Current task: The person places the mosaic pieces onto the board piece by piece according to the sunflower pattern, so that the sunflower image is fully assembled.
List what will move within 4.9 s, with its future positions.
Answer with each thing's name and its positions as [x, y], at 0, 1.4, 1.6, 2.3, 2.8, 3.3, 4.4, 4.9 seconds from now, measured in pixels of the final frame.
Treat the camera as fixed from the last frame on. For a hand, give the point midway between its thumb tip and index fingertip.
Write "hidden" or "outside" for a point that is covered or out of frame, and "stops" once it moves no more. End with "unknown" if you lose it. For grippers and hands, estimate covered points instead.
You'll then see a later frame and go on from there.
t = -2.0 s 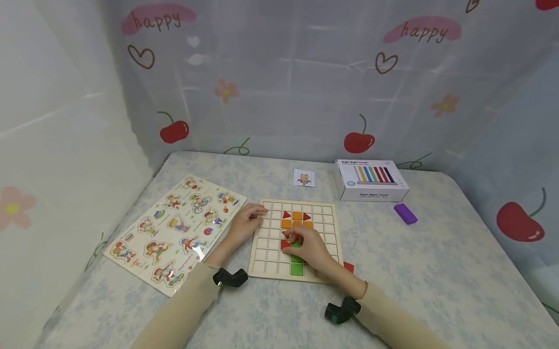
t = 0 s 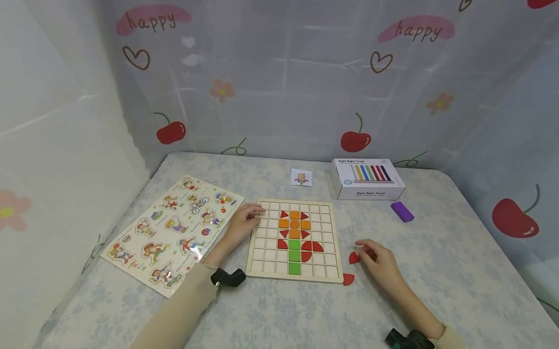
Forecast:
red quarter-circle mosaic piece: [354, 258] [276, 240] [272, 241] stops
right hand: [359, 250] [275, 239] [272, 240] [271, 241] [284, 237] [343, 257] [354, 268] [354, 269]

